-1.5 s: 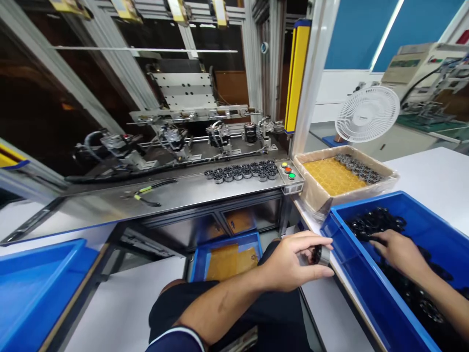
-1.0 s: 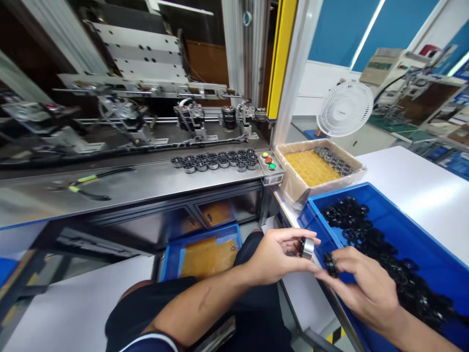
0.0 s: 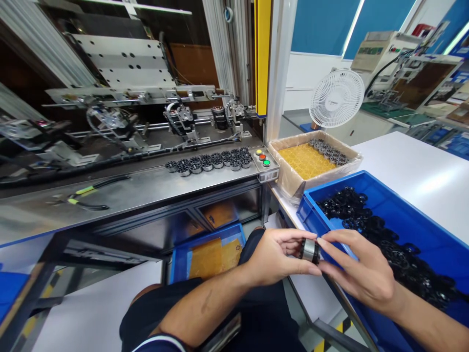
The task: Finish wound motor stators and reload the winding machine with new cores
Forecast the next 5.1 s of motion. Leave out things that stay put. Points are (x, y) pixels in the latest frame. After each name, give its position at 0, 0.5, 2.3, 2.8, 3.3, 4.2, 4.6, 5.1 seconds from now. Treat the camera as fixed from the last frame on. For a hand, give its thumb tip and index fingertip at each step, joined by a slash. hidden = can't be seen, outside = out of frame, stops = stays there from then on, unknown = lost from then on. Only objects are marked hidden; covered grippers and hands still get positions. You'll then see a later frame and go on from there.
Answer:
silver ring stator core: hidden hidden hidden hidden (324, 165) (306, 259) (305, 253) (303, 251)
left hand: (324, 286)/(317, 241) (323, 283)/(318, 245) (305, 160)/(303, 155) (341, 169)/(342, 163) (329, 170)/(323, 167) (317, 296)/(314, 247) (316, 291)/(312, 243) (313, 287)/(309, 242)
right hand: (324, 259)/(317, 245) (323, 262)/(315, 250) (353, 253)/(339, 249) unknown

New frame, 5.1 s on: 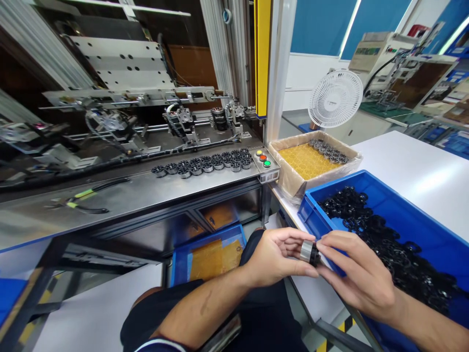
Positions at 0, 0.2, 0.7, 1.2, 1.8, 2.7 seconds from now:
silver ring stator core: (306, 251) (307, 251) (310, 255) (302, 232) (300, 239) (312, 249)
black plastic end cap: (314, 254) (315, 254) (316, 257) (303, 237) (292, 238) (305, 247)
left hand: (318, 288)/(313, 242) (318, 287)/(314, 242) (319, 290)/(316, 244) (305, 240)/(313, 227) (309, 257)/(309, 227) (328, 280)/(321, 236)
right hand: (325, 264)/(318, 252) (323, 263)/(318, 249) (323, 261)/(317, 248) (354, 208)/(354, 205) (343, 229)/(340, 230) (332, 256)/(323, 245)

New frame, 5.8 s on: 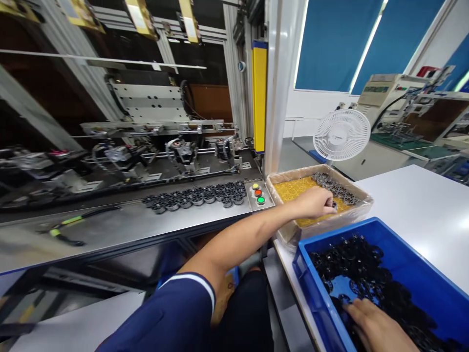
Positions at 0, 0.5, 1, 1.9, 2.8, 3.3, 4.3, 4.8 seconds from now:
silver ring stator core: (333, 205) (269, 338) outside outside (266, 337) outside outside (213, 212)
black plastic end cap: hidden outside outside outside (258, 333) outside outside hidden
black plastic end cap: hidden hidden hidden hidden (323, 293) outside outside hidden
left hand: (334, 217)/(328, 209) outside/(285, 316) outside/(293, 350) outside/(305, 341) outside/(283, 313) outside outside (213, 219)/(219, 210)

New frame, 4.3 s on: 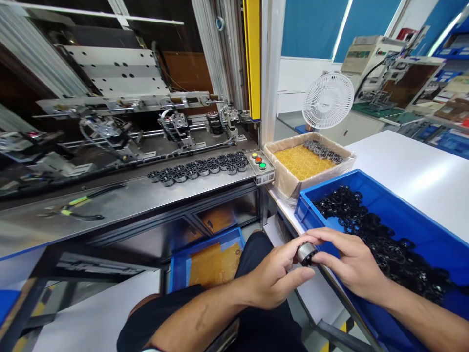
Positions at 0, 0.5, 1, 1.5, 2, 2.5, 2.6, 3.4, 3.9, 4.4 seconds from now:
silver ring stator core: (305, 252) (223, 176) hidden hidden hidden hidden hidden hidden hidden hidden
silver ring stator core: hidden hidden hidden hidden hidden (311, 179) (290, 201) (307, 255) (305, 252) (307, 244)
black plastic end cap: hidden hidden hidden hidden hidden hidden hidden (315, 258) (312, 254) (311, 248)
left hand: (312, 273)/(319, 244) (225, 181)/(228, 174) (237, 170)/(233, 155) (291, 156)/(289, 137) (327, 161)/(325, 157) (317, 186)/(313, 168) (295, 212)/(294, 196) (318, 289)/(312, 244) (315, 286)/(310, 242) (309, 258)/(316, 233)
right hand: (312, 252)/(306, 237) (317, 244)/(314, 223) (338, 224)/(334, 214) (343, 243)/(327, 236) (359, 255)/(342, 252) (343, 237)/(336, 227) (336, 229)/(335, 218) (319, 261)/(314, 252) (318, 259)/(314, 248) (310, 258)/(314, 234)

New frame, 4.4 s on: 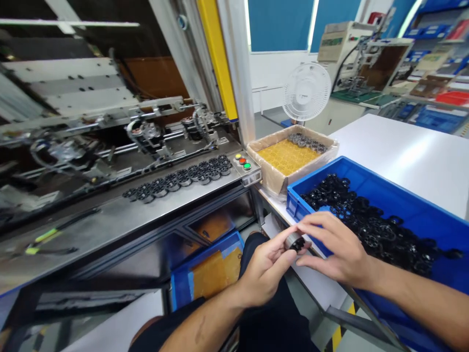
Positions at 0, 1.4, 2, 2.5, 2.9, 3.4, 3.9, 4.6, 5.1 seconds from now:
silver ring stator core: (294, 241) (267, 233) (288, 242) (290, 247) (291, 248) (291, 249) (296, 250) (192, 186) hidden
black plastic end cap: (298, 244) (261, 233) (282, 242) (284, 246) (284, 248) (284, 249) hidden hidden hidden
black plastic end cap: hidden hidden (300, 241) (298, 248) (300, 250) (298, 251) (301, 255) hidden hidden
left hand: (296, 255)/(302, 228) (279, 248)/(274, 220) (302, 274)/(296, 231) (305, 278)/(298, 233) (304, 280)/(298, 236) (304, 281)/(299, 237) (298, 272)/(305, 232) (197, 191)/(199, 183) (203, 180)/(203, 166)
right hand: (299, 255)/(298, 230) (331, 210)/(331, 213) (309, 251)/(303, 256) (308, 249)/(297, 240) (308, 251)/(298, 238) (307, 254)/(298, 244) (303, 252)/(292, 228) (305, 246)/(298, 224) (332, 220)/(326, 214)

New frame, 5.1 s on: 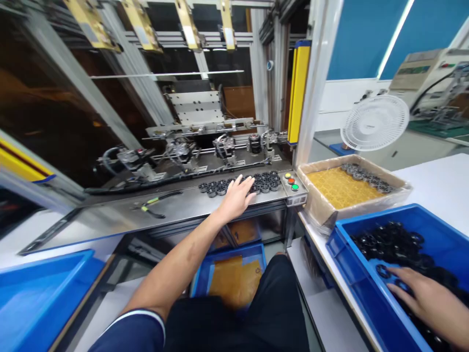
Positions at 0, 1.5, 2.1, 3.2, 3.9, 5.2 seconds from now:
silver ring stator core: hidden (307, 244) (338, 314) (342, 307) (316, 278) (336, 303)
black plastic end cap: hidden hidden (347, 320) (344, 316) (308, 276) (328, 298)
left hand: (257, 192)/(259, 179) (316, 266)/(317, 237) outside/(348, 300) (343, 319)/(355, 295) (329, 303)/(329, 269) outside/(350, 295)
right hand: (388, 284)/(379, 271) (389, 277)/(385, 272) (359, 330)/(348, 314) (357, 290)/(353, 269) (382, 253)/(388, 255) (365, 328)/(351, 314)

